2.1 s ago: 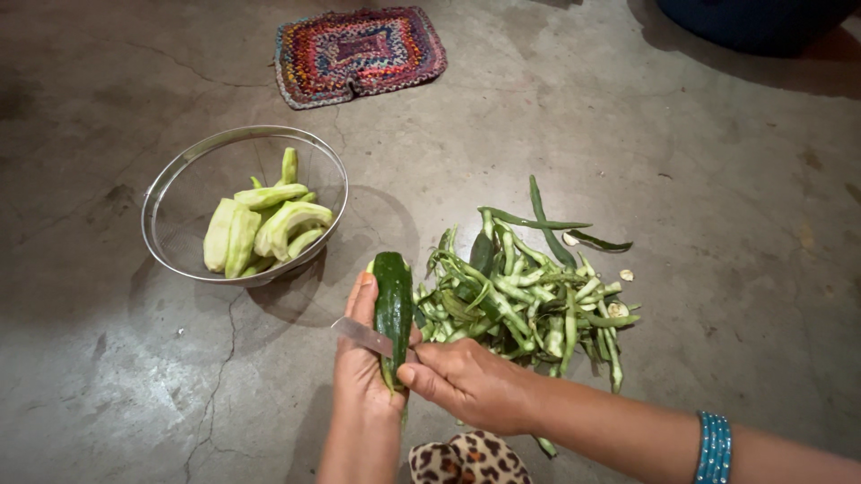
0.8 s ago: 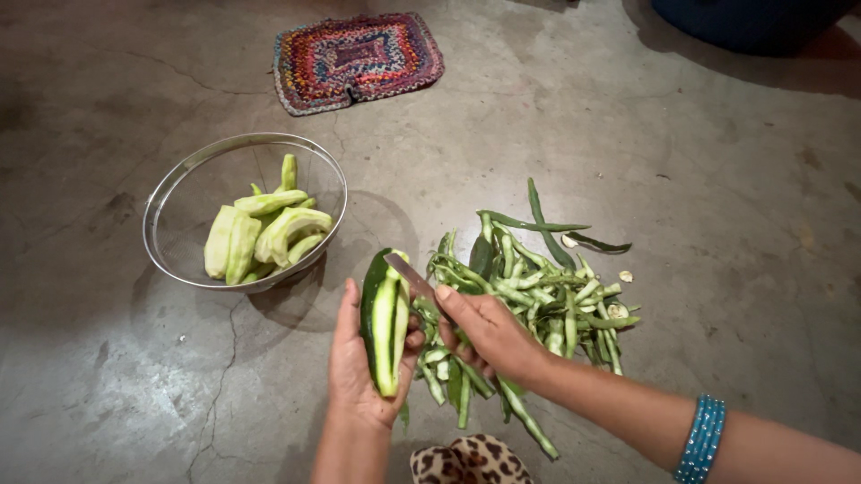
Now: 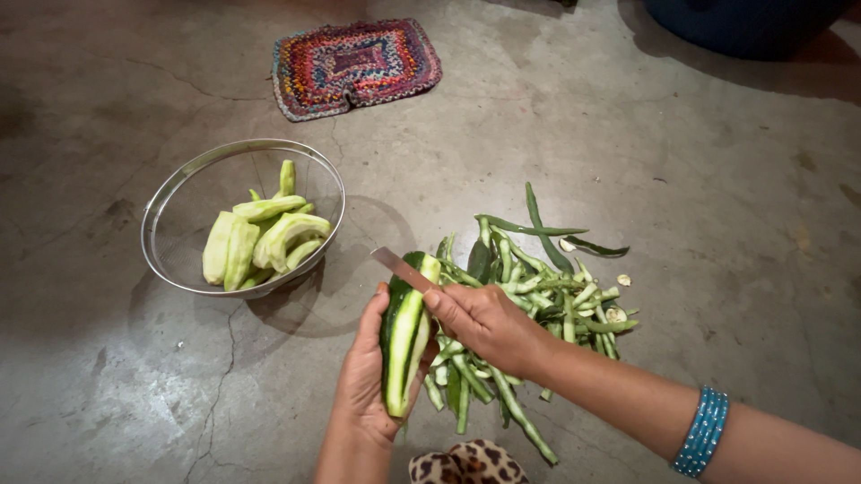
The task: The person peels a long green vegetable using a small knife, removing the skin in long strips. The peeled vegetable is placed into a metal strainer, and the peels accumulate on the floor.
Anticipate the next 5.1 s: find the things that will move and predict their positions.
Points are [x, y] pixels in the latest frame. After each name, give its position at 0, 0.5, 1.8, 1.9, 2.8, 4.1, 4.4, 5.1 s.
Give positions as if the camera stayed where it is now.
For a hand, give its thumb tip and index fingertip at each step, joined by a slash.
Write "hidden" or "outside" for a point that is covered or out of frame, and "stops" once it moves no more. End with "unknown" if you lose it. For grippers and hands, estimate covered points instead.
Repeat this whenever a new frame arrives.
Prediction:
small knife with green handle: [417, 280] [408, 291] [384, 348] [384, 356] [424, 289] [450, 291] [436, 265] [424, 273]
short tapered green gourd: [406, 333] [410, 329] [401, 313] [400, 314] [380, 308] [371, 323] [390, 337] [405, 338]
left hand: [382, 296]/[397, 288] [383, 291]/[410, 296] [390, 291]/[405, 280] [370, 273]/[415, 286] [337, 275]/[379, 268] [341, 293]/[372, 283] [379, 302]/[396, 290] [411, 318]/[413, 296]
right hand: [431, 297]/[446, 330] [430, 305]/[440, 341] [409, 368]/[419, 378] [410, 373]/[413, 376] [443, 305]/[448, 351] [454, 316]/[466, 323] [433, 287]/[441, 294] [431, 297]/[441, 307]

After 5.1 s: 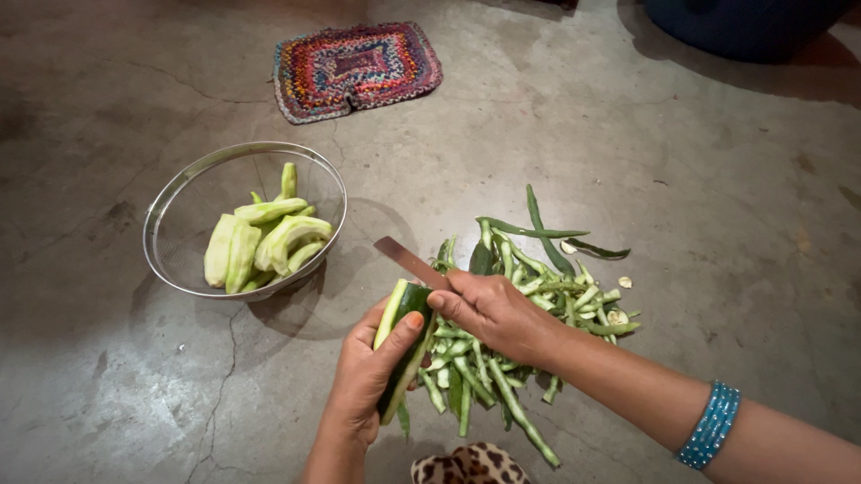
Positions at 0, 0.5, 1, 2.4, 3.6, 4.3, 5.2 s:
small knife with green handle: [426, 274] [425, 281] [415, 289] [433, 278] [405, 291] [409, 282] [397, 310]
left hand: [414, 319]/[415, 297] [422, 318]/[422, 297] [423, 314]/[428, 306] [409, 309]/[425, 305] [420, 299]/[419, 292] [388, 288]/[408, 273] [375, 301]/[399, 279]
right hand: [433, 298]/[444, 308] [438, 298]/[431, 300] [434, 310]/[449, 320] [428, 310]/[442, 313] [430, 313]/[436, 322] [426, 309]/[448, 334] [423, 324]/[441, 357]

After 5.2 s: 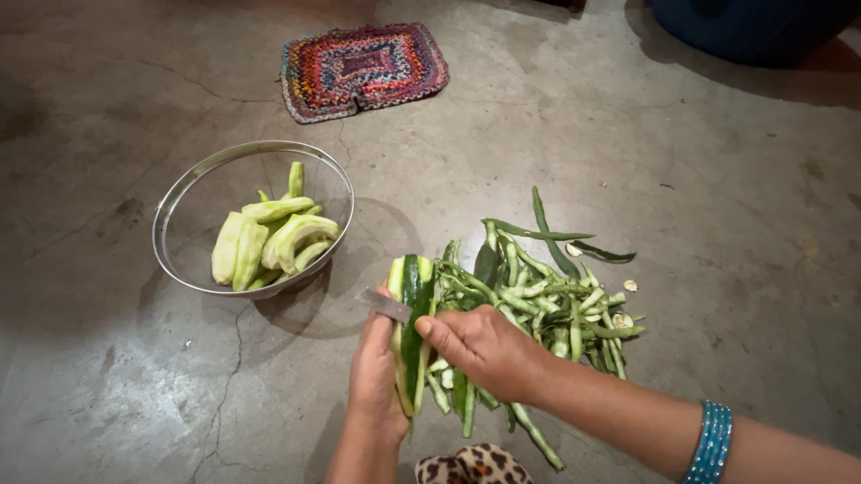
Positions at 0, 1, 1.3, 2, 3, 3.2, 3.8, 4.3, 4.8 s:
small knife with green handle: [401, 312] [392, 328] [390, 327] [387, 350] [429, 291] [437, 287] [432, 271] stops
short tapered green gourd: [412, 333] [405, 332] [405, 330] [404, 324] [388, 327] [395, 331] [411, 346] stops
left hand: [379, 303]/[403, 281] [391, 295]/[394, 267] [389, 292]/[396, 264] [388, 289]/[392, 263] [367, 295]/[385, 291] [368, 305]/[385, 284] [418, 324]/[409, 280] [419, 326]/[414, 283] [424, 316]/[418, 280]
right hand: [426, 326]/[445, 359] [418, 345]/[435, 362] [417, 352]/[433, 368] [416, 362]/[434, 394] [447, 312]/[467, 353] [459, 292]/[465, 341] [438, 292]/[434, 296] [442, 292]/[446, 308] [446, 301]/[451, 323]

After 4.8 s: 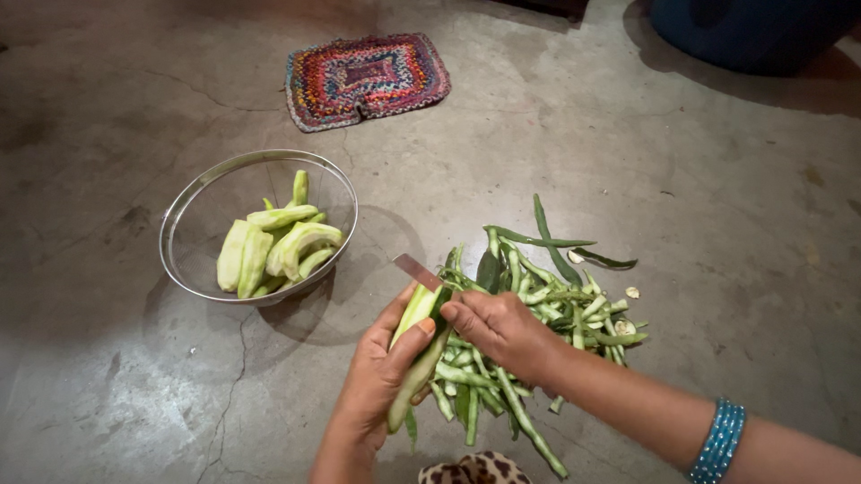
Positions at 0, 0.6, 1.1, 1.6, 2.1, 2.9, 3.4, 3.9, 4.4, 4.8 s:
small knife with green handle: [430, 281] [423, 290] [419, 299] [422, 294] [422, 293] [410, 329] [449, 277] [429, 291] [443, 268] [432, 248]
short tapered green gourd: [420, 354] [425, 351] [427, 351] [424, 349] [425, 351] [420, 342] [415, 347] [413, 353] [304, 257] [281, 233]
left hand: [428, 323]/[422, 286] [429, 313]/[430, 285] [429, 312]/[424, 286] [402, 317]/[417, 286] [406, 313]/[413, 281] [401, 300]/[403, 269] [388, 317]/[410, 294] [388, 316]/[412, 302] [328, 250]/[265, 228] [288, 256]/[267, 228]
right hand: [450, 307]/[455, 329] [448, 315]/[453, 330] [446, 322]/[454, 341] [450, 309]/[472, 350] [444, 321]/[451, 351] [429, 346]/[456, 366] [467, 282]/[484, 335] [443, 309]/[444, 327] [450, 284]/[461, 313] [437, 265]/[446, 293]

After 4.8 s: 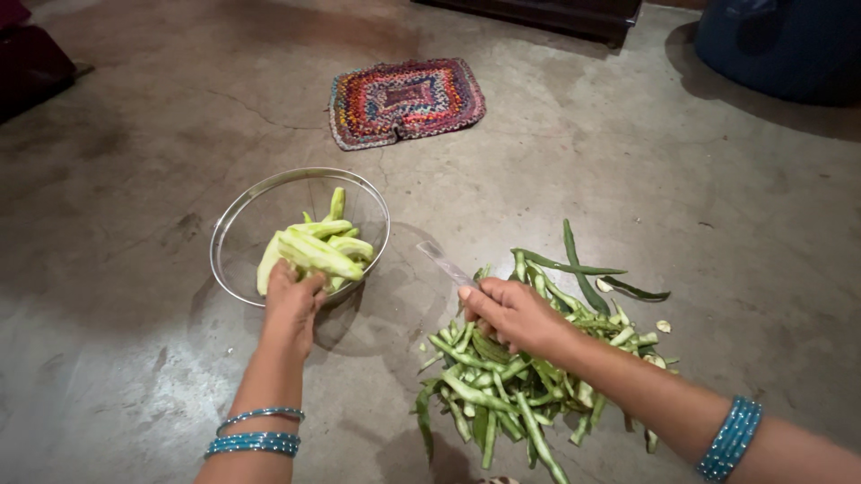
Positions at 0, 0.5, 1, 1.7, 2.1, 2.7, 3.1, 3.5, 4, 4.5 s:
small knife with green handle: [460, 277] [464, 277] [540, 238] [552, 255] [534, 259] [568, 267] [565, 257] [553, 259] [547, 282] [560, 281]
short tapered green gourd: [320, 254] [312, 298] stops
long curved dark green gourd: [517, 301] [517, 301] [517, 301] [517, 301] [517, 301] [517, 301] [517, 301] [502, 306] [517, 308] [538, 287]
left hand: [326, 275]/[308, 248] [399, 293]/[403, 277] [436, 296]/[438, 278] [482, 314]/[480, 293] [496, 312]/[494, 293] [498, 298]/[495, 287] [507, 301]/[497, 283] [517, 325]/[489, 298] [519, 328]/[508, 299] [562, 295]/[528, 256]
right hand: [464, 293]/[471, 321] [473, 294]/[484, 322] [544, 259]/[563, 287] [558, 277]/[590, 284] [538, 276]/[555, 300] [572, 279]/[570, 304] [570, 271]/[562, 294] [560, 272]/[553, 293] [555, 315]/[541, 281] [549, 301]/[549, 276]

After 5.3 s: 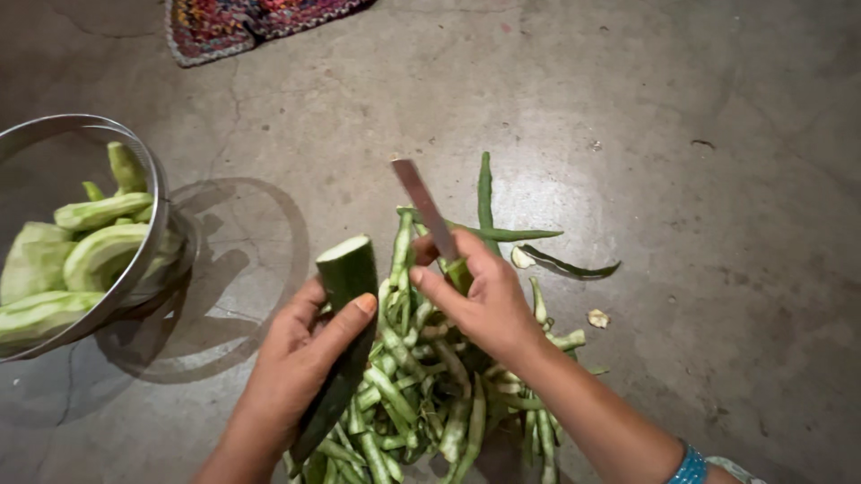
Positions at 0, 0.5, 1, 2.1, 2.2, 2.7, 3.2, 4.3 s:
small knife with green handle: [441, 237] [409, 249] [410, 248] [407, 244] [407, 243] [404, 242] stops
long curved dark green gourd: [343, 347] [355, 372] [359, 370] [361, 359] [360, 359] [364, 351] [366, 336] [374, 316]
left hand: [364, 307]/[366, 284] [357, 304]/[394, 317] [362, 307]/[394, 334] [378, 279]/[410, 320] [375, 275]/[407, 316] [375, 264]/[406, 305] [374, 255]/[400, 282] [381, 237]/[401, 257]
right hand: [422, 273]/[419, 255] [420, 268]/[420, 301] [427, 264]/[417, 299] [433, 259]/[412, 299] [433, 258]/[417, 303] [426, 268]/[416, 306] [426, 267]/[411, 301] [428, 267]/[414, 311]

